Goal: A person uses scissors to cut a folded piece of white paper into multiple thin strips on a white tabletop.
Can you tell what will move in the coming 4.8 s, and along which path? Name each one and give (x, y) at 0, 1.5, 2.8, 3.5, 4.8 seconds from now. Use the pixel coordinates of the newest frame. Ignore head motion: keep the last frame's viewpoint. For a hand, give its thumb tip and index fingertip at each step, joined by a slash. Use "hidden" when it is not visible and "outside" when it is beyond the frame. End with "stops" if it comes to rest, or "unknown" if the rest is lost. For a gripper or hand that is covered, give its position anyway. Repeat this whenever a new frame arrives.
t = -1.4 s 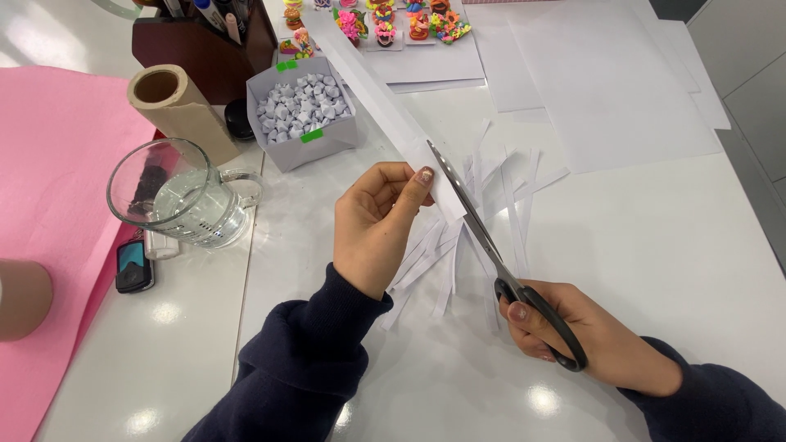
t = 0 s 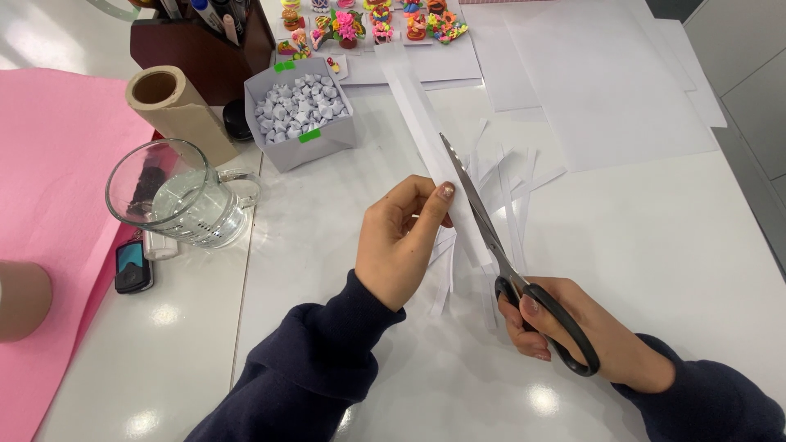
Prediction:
folded white paper strip: (434, 153) (435, 156) (452, 202) (478, 223) (471, 218)
left hand: (447, 190)/(447, 219) (446, 191)/(446, 222) (438, 185)/(442, 222) (468, 205)/(467, 246) (463, 203)/(466, 244)

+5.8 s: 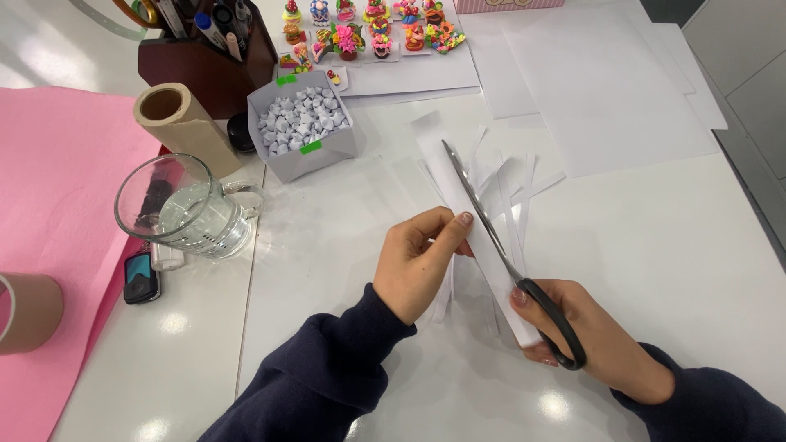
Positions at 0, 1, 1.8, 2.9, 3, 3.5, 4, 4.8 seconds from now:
black-handled scissors: (507, 263) (514, 259) (515, 259) (600, 214) (598, 214) (564, 218) (508, 279) (506, 277)
folded white paper strip: (476, 230) (496, 248) (497, 251) (496, 218) (498, 220) (479, 210) (423, 168) (428, 176)
left hand: (465, 215)/(468, 254) (485, 233)/(481, 272) (489, 236)/(481, 274) (508, 260)/(506, 266) (508, 262)/(506, 265) (472, 222)/(474, 231) (427, 191)/(428, 194) (436, 199)/(437, 208)
right hand: (505, 288)/(543, 322) (510, 283)/(535, 330) (510, 280)/(544, 323) (522, 270)/(562, 275) (522, 269)/(558, 275) (580, 253)/(546, 300) (541, 323)/(525, 354) (534, 323)/(528, 349)

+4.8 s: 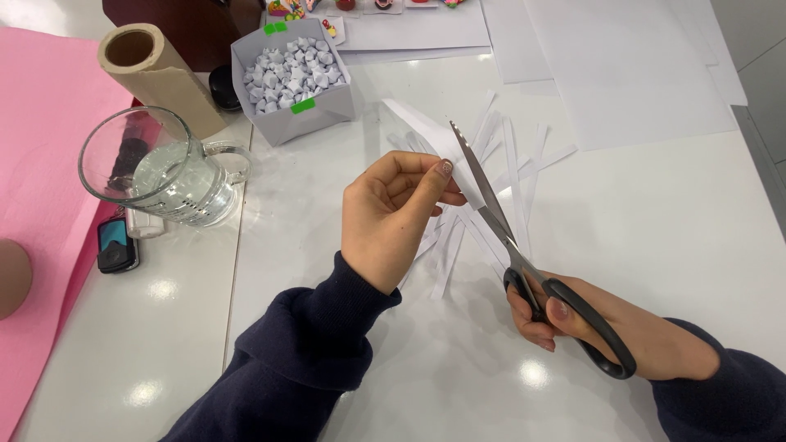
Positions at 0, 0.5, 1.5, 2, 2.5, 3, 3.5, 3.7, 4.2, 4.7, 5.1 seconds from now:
folded white paper strip: (436, 140) (438, 144) (435, 142) (422, 132) (419, 130) (417, 129) (402, 133) (398, 121) (438, 149) (457, 158) (462, 170)
left hand: (444, 166)/(444, 176) (444, 166)/(444, 176) (443, 167)/(444, 176) (437, 165)/(437, 176) (433, 165)/(433, 175) (431, 164)/(432, 174) (403, 146)/(407, 171) (406, 147)/(412, 172) (444, 174)/(451, 196) (466, 187)/(470, 215) (470, 195)/(471, 220)
right hand: (545, 302)/(532, 328) (536, 293)/(539, 328) (540, 293)/(542, 327) (529, 292)/(551, 326) (520, 287)/(546, 326) (518, 289)/(552, 323) (517, 296)/(548, 320) (517, 297)/(543, 321) (520, 288)/(530, 325) (529, 282)/(516, 322) (524, 282)/(522, 322)

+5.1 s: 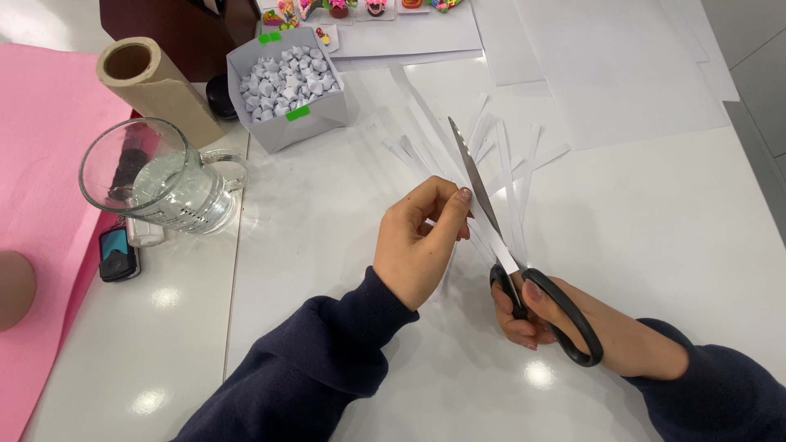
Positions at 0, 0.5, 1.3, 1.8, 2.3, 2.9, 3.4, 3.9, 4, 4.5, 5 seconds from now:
folded white paper strip: (454, 172) (448, 160) (445, 182) (438, 180) (434, 178) (430, 177) (420, 174) (443, 178) (450, 184) (471, 208) (462, 204)
left hand: (463, 196)/(465, 221) (460, 193)/(464, 218) (432, 174)/(438, 194) (427, 172)/(430, 200) (425, 172)/(427, 201) (417, 169)/(416, 205) (399, 156)/(407, 187) (428, 173)/(434, 211) (437, 181)/(441, 218) (460, 198)/(462, 239) (442, 179)/(449, 214)
right hand: (518, 281)/(518, 321) (509, 276)/(530, 320) (503, 285)/(539, 320) (503, 285)/(537, 321) (502, 286)/(539, 330) (498, 289)/(540, 323) (499, 297)/(536, 319) (507, 287)/(541, 317) (509, 287)/(538, 318) (515, 279)/(525, 324) (517, 284)/(530, 325)

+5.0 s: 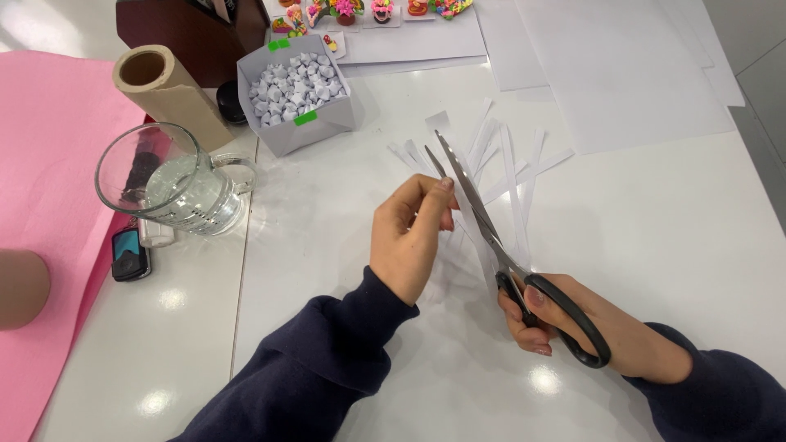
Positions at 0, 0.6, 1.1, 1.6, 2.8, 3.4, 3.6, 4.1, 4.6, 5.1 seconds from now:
black-handled scissors: (504, 258) (504, 255) (505, 254) (502, 253) (498, 252) (499, 253) (500, 248) (499, 249) (506, 240) (637, 102)
folded white paper strip: (464, 206) (470, 209) (469, 207) (465, 206) (453, 206) (453, 207) (463, 213) (463, 212) (457, 211) (449, 214)
left hand: (444, 182)/(451, 216) (450, 189)/(450, 213) (452, 187)/(449, 211) (446, 185)/(446, 208) (422, 173)/(426, 209) (421, 175)/(420, 212) (442, 185)/(438, 223) (443, 188)/(442, 226) (434, 177)/(435, 212) (417, 160)/(420, 183)
right hand: (519, 285)/(532, 327) (526, 286)/(519, 327) (525, 283)/(530, 328) (512, 285)/(545, 320) (504, 290)/(539, 318) (504, 292)/(536, 315) (506, 281)/(548, 309) (504, 280)/(543, 315) (508, 273)/(540, 303) (638, 161)/(658, 152)

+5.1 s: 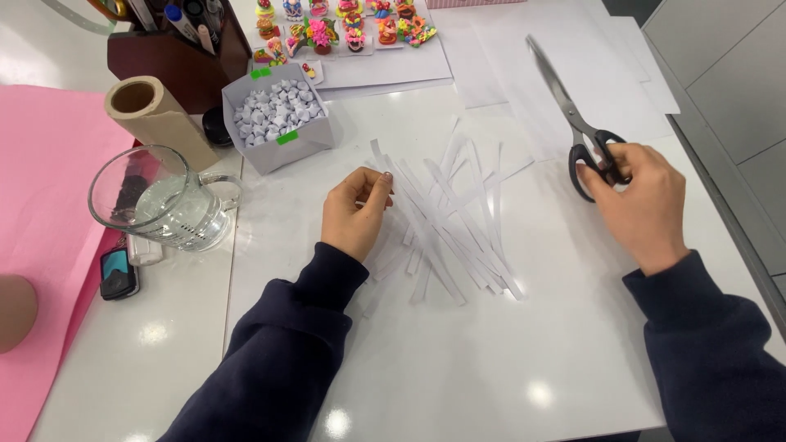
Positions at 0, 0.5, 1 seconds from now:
black-handled scissors: (577, 120) (569, 131) (563, 140)

